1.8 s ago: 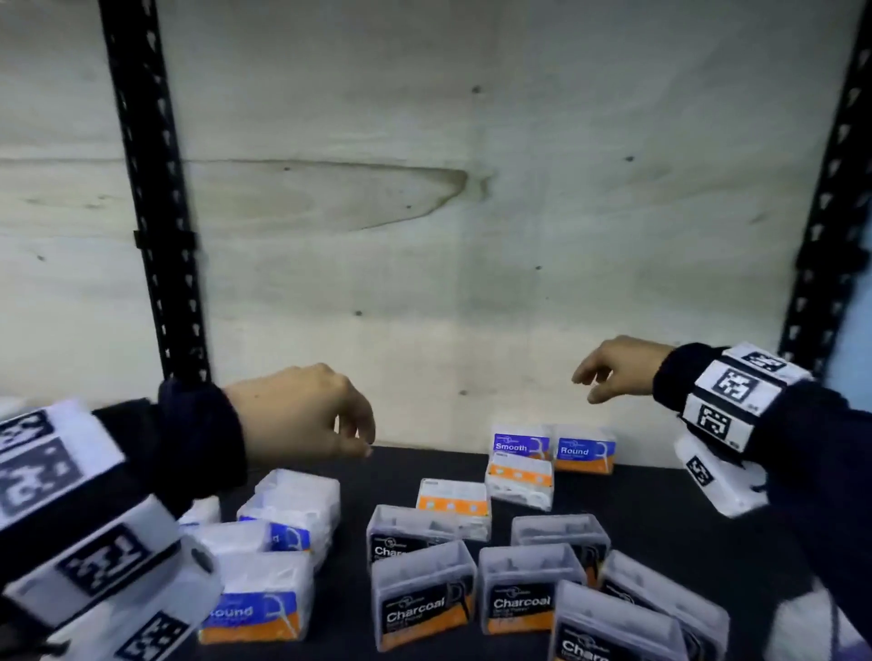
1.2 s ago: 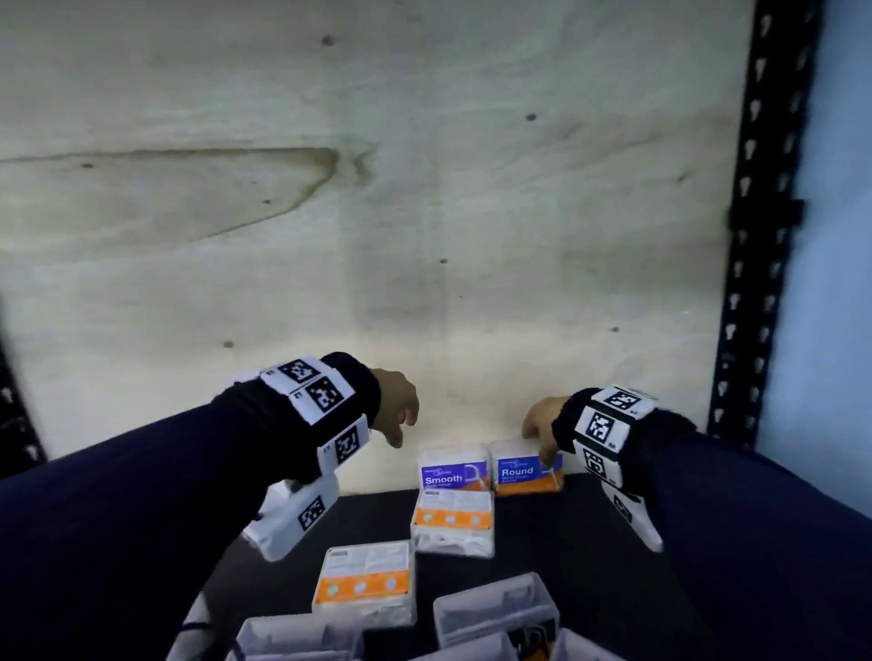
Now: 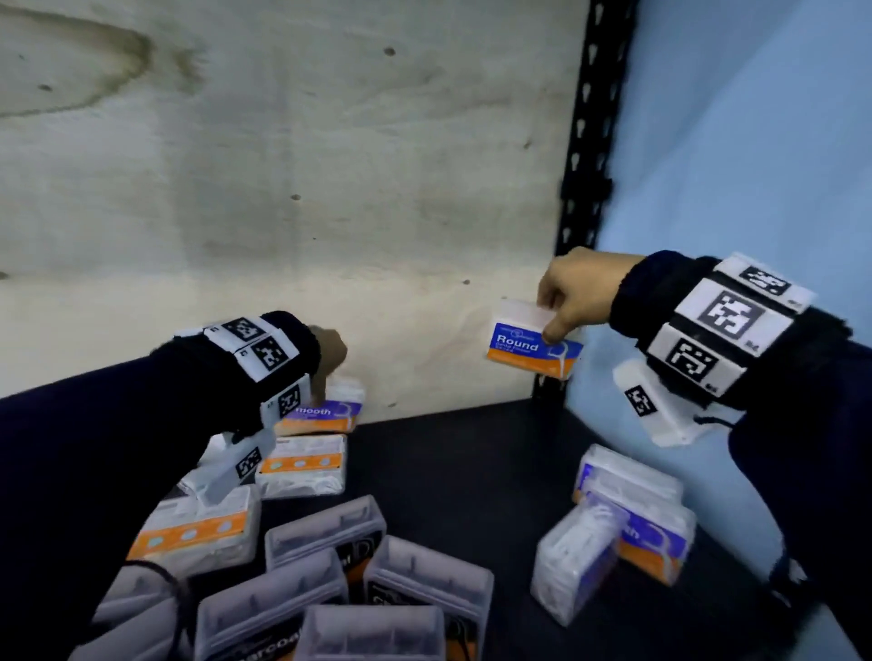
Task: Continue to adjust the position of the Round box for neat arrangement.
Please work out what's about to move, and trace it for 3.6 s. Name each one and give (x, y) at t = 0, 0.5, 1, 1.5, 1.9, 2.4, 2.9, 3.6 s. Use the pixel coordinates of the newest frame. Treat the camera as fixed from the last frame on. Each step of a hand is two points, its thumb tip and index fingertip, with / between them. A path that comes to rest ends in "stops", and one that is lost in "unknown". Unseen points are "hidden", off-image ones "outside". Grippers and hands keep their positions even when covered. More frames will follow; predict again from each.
blue Round floss box: (534, 341) (705, 410) (747, 465) (427, 515) outside outside outside outside
purple Smooth floss box: (324, 409) (490, 468) (532, 513) (532, 513) hidden hidden hidden hidden
left hand: (331, 391)/(326, 360) (494, 450)/(461, 421) (543, 471)/(532, 445) (127, 500)/(167, 474) unknown
right hand: (535, 342)/(546, 318) (698, 395)/(713, 373) (743, 459)/(753, 433) (422, 487)/(423, 430) outside/(6, 548) outside outside outside

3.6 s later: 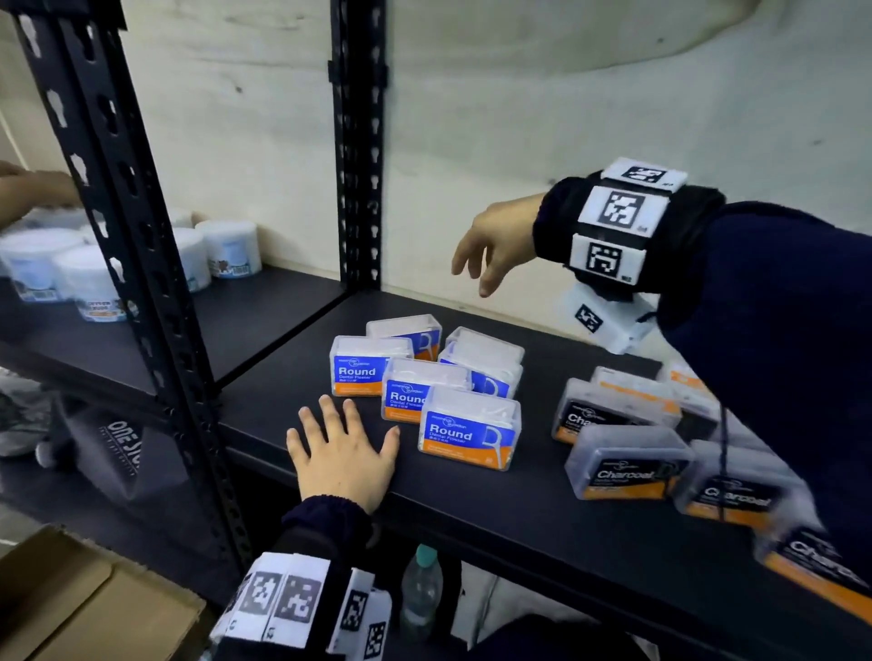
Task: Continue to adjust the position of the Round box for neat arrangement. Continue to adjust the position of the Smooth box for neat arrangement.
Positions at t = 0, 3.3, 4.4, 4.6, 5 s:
purple Smooth floss box: (688, 383) (734, 384) (724, 294) (650, 262) (562, 253)
purple Smooth floss box: (635, 391) (613, 361) (572, 286) (505, 259) (425, 245)
left hand: (391, 421)/(344, 392) (625, 333)/(607, 339) (569, 277)/(576, 259) (500, 250)/(508, 232) (421, 236)/(428, 216)
right hand: (472, 291)/(449, 269) (761, 377)/(745, 356) (753, 283)/(732, 259) (678, 253)/(660, 226) (578, 244)/(565, 215)

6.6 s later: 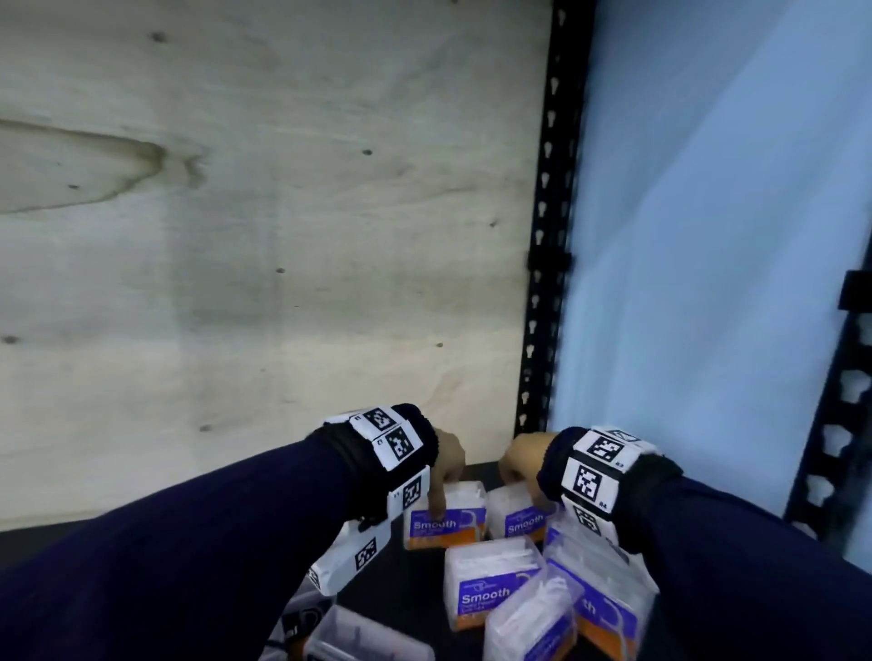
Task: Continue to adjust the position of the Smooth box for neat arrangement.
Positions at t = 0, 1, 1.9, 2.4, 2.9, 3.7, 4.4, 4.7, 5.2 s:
left hand: (451, 513)/(441, 486) outside outside outside outside outside outside outside outside
right hand: (525, 478)/(513, 468) (53, 513)/(61, 491) outside outside outside outside outside outside outside

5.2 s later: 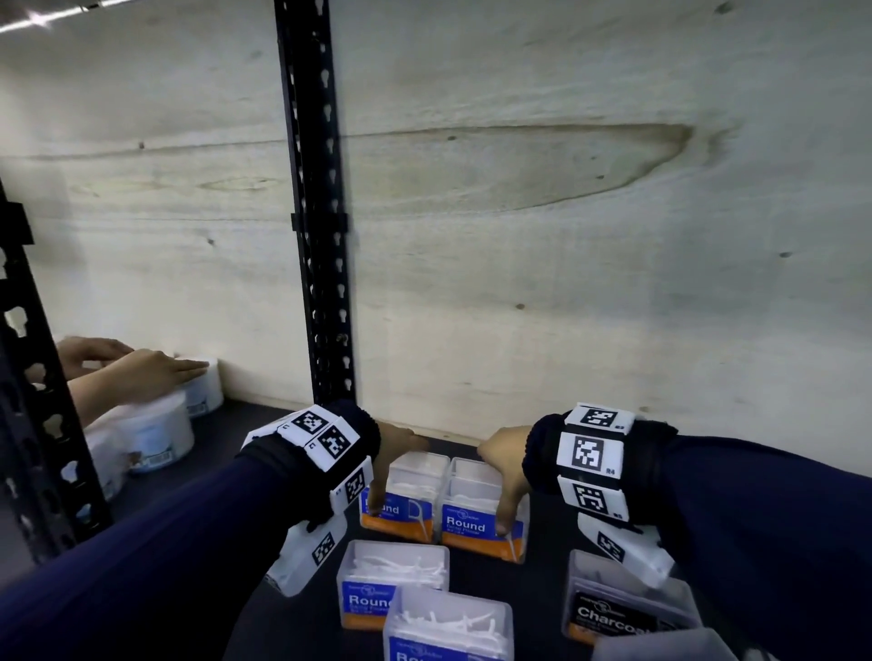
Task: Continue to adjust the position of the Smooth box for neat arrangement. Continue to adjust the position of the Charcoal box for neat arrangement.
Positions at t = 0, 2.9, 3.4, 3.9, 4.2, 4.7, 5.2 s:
blue Round floss box: (399, 504) hidden (414, 486) stops
blue Round floss box: (391, 582) hidden (398, 531) stops
black Charcoal floss box: (627, 604) (627, 604) (627, 604) (627, 604) (627, 604) (646, 599) (693, 535)
black Charcoal floss box: hidden (867, 655) (867, 655) (867, 655) (867, 655) outside (816, 563)

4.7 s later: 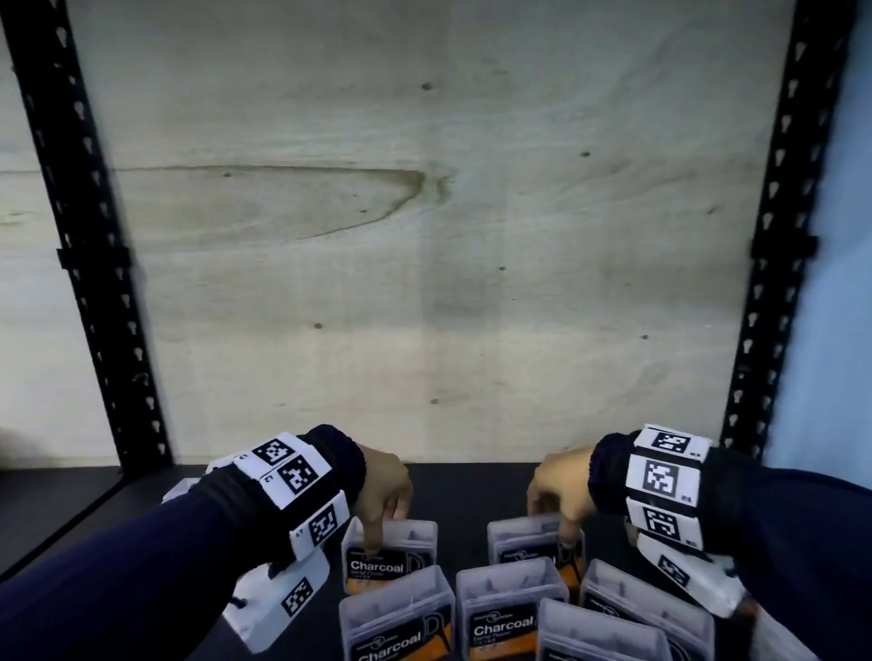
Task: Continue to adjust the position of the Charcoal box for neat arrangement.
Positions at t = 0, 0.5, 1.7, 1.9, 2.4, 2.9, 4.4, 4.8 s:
black Charcoal floss box: (388, 555) (436, 494) (453, 482) stops
black Charcoal floss box: (535, 545) (510, 493) (508, 482) (508, 482) (508, 482) (508, 482) (502, 481) (498, 479)
black Charcoal floss box: (396, 620) (396, 620) (402, 573) (426, 526) (434, 524) stops
black Charcoal floss box: (649, 608) (649, 608) (636, 605) (568, 533) (513, 523) stops
left hand: (382, 546)/(401, 513) (429, 488)/(437, 458) (398, 576)/(398, 532) (421, 532)/(431, 485) (426, 525)/(433, 485) (419, 534)/(433, 465) (427, 534)/(443, 461) (427, 535)/(437, 467)
right hand: (555, 537)/(529, 509) (527, 485)/(510, 459) (638, 602)/(627, 573) (575, 531)/(554, 504) (521, 515)/(501, 481) (516, 528)/(488, 464) (527, 530)/(496, 457) (523, 524)/(492, 457)

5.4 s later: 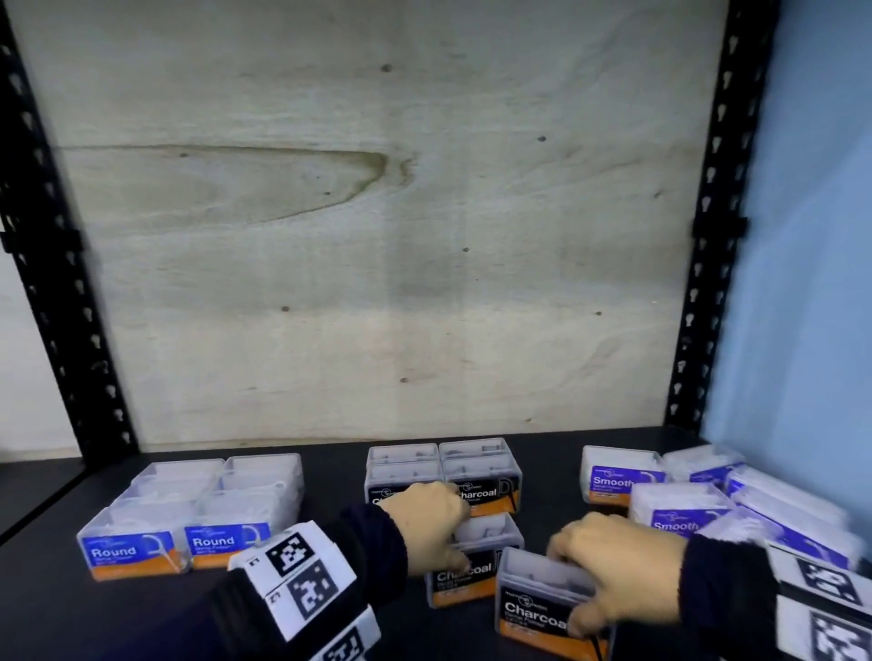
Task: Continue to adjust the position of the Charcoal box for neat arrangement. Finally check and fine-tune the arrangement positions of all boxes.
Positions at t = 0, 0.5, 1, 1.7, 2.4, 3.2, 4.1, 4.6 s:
purple Smooth floss box: (703, 466) (703, 466) (703, 466) (703, 466) (703, 466) (703, 466) (663, 458) (673, 454)
purple Smooth floss box: (623, 476) (623, 476) (623, 476) (623, 476) (628, 475) (633, 474) (591, 466) (606, 467)
black Charcoal floss box: (473, 562) (410, 523) (411, 516) (419, 517) (437, 540) stops
black Charcoal floss box: (552, 605) (495, 513) (489, 511) (481, 512) (488, 513) hidden hidden hidden
left hand: (465, 561)/(450, 520) (396, 517)/(398, 484) (387, 515)/(398, 481) (391, 550)/(411, 436) (425, 518)/(450, 427) (614, 460)/(628, 439) (590, 456)/(572, 440) (648, 468)/(626, 449)
right hand: (561, 629)/(548, 570) (508, 514)/(490, 474) (495, 507)/(480, 466) (482, 541)/(461, 433) (504, 498)/(492, 442) (733, 432)/(686, 425) (673, 449)/(639, 438) (728, 465)/(734, 458)

